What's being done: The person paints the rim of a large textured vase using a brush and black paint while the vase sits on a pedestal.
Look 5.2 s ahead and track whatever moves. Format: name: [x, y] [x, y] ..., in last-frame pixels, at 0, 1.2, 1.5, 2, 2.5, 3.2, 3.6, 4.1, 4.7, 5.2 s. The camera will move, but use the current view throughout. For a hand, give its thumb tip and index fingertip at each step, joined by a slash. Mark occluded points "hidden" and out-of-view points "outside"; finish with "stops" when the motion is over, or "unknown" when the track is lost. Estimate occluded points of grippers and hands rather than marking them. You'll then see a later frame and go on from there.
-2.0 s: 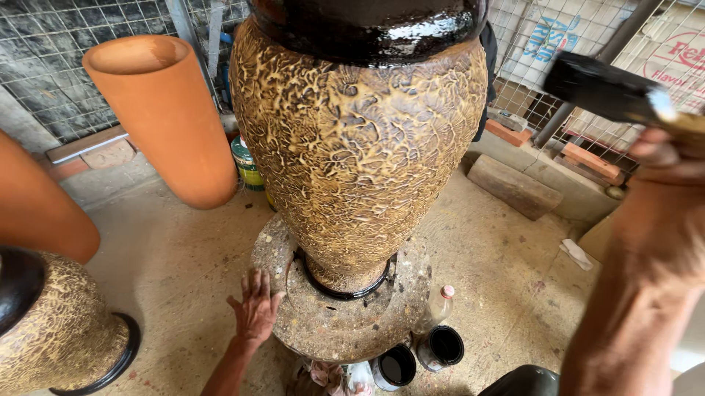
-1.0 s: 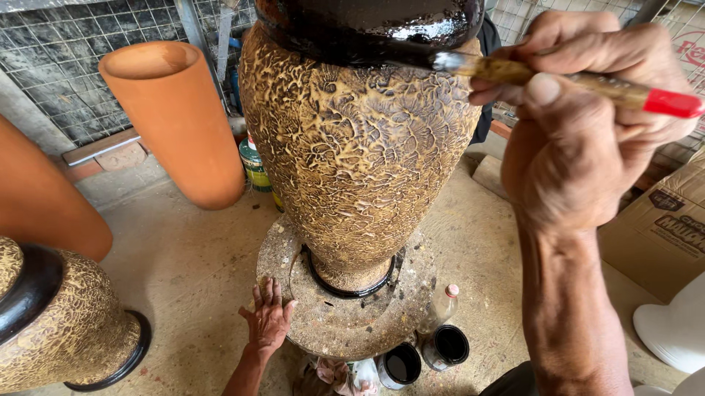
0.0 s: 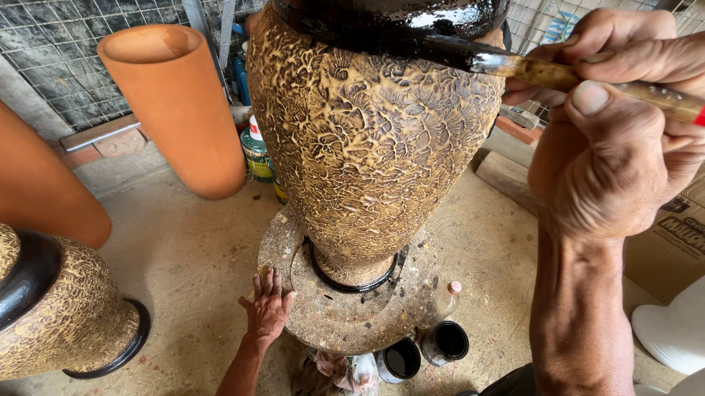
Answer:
wooden paintbrush with red tip: [556, 75] [703, 88] [567, 56] [638, 50] [643, 50] [535, 69] [550, 64] [599, 57] [690, 88] [561, 48]
left hand: [292, 292]/[277, 270] [285, 278]/[270, 257] [299, 293]/[277, 271] [295, 293]/[277, 272] [296, 292]/[278, 271] [294, 291]/[277, 271] [294, 290]/[278, 270] [292, 289]/[277, 268] [285, 280]/[272, 258] [299, 296]/[276, 276]
right hand: [595, 85]/[589, 76] [704, 106]/[682, 110] [626, 69]/[601, 78] [697, 64]/[665, 67] [682, 71]/[654, 84] [582, 76]/[573, 81] [595, 69]/[579, 69] [639, 68]/[632, 74] outside/[685, 114] [611, 52]/[594, 63]

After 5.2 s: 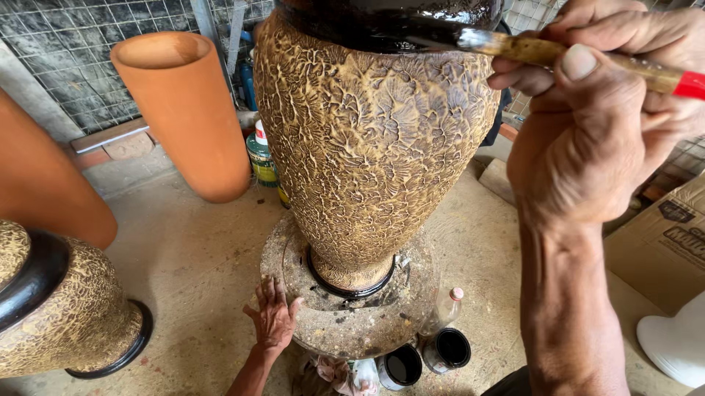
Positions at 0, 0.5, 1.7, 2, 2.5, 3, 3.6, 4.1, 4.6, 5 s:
wooden paintbrush with red tip: [545, 53] [587, 48] [511, 59] [534, 60] [565, 65] [647, 70] [588, 41] [574, 38] [510, 69] [518, 64]
left hand: [297, 298]/[275, 278] [290, 294]/[269, 275] [287, 294]/[268, 276] [286, 294]/[268, 275] [286, 293]/[267, 273] [280, 286]/[264, 264] [287, 298]/[265, 278] stops
right hand: [591, 56]/[576, 66] [621, 68]/[608, 85] [552, 58]/[540, 60] [570, 65]/[563, 67] [594, 76]/[583, 80] [637, 82]/[629, 88] [608, 51]/[604, 59] [610, 45]/[609, 55] [562, 69]/[565, 80] [552, 63]/[536, 70]

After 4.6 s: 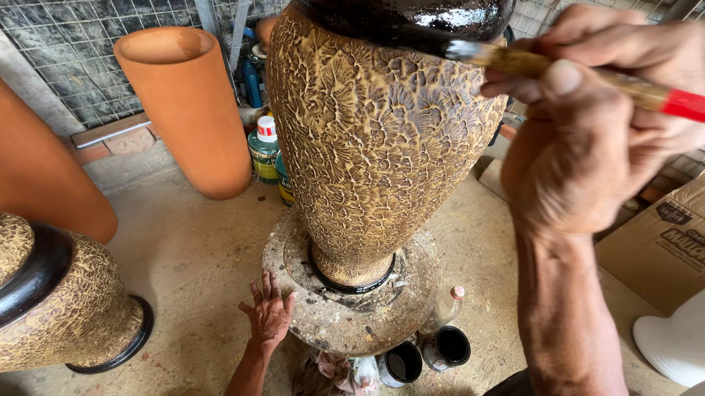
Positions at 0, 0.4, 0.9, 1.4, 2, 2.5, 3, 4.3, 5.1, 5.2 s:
wooden paintbrush with red tip: [534, 66] [542, 61] [575, 66] [622, 64] [640, 68] outside [646, 295] [617, 290] stops
left hand: [291, 293]/[271, 274] [291, 293]/[271, 273] [290, 291]/[271, 271] [288, 287]/[270, 265] [293, 291]/[271, 269] [290, 293]/[269, 274] [298, 294]/[276, 273] [332, 342]/[318, 360] [374, 357]/[369, 332] [364, 353]/[361, 327]
right hand: [587, 66]/[590, 77] [576, 60]/[560, 68] [609, 78]/[591, 83] [649, 87]/[638, 93] [676, 81]/[651, 88] outside [690, 316]/[679, 309] [661, 309]/[641, 297] [664, 303]/[646, 294] [663, 302]/[648, 294]

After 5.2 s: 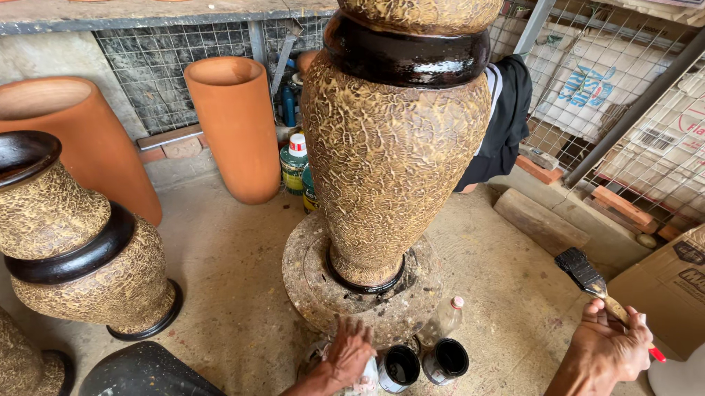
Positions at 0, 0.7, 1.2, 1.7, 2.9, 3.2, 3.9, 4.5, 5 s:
wooden paintbrush with red tip: [610, 305] [680, 219] [670, 79] [634, 76] [627, 60] [615, 62] [616, 59] [618, 64] [621, 58]
left hand: [367, 347]/[367, 324] [368, 339]/[366, 319] [336, 329]/[341, 310] [352, 347]/[343, 310] [353, 352]/[345, 315] [360, 357]/[349, 322] [369, 329]/[362, 321] [363, 344]/[353, 319] [373, 341]/[367, 323]
right hand: [649, 320]/[635, 312] outside/[689, 259] outside/[699, 77] [690, 81]/[654, 102] [667, 36]/[650, 59] [646, 45]/[639, 59] [645, 46]/[643, 60] [649, 45]/[642, 63] [646, 46]/[646, 58]

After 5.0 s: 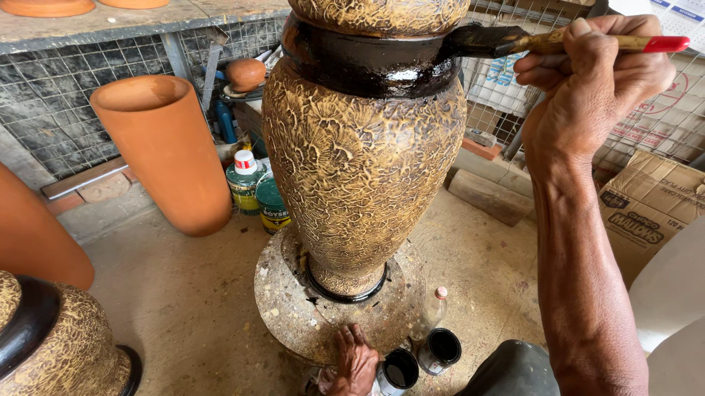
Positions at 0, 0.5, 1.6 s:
left hand: [364, 352]/[354, 335] [370, 359]/[344, 354] [348, 357]/[344, 348]
right hand: [583, 28]/[585, 39] [588, 22]/[578, 36] [594, 29]/[571, 47]

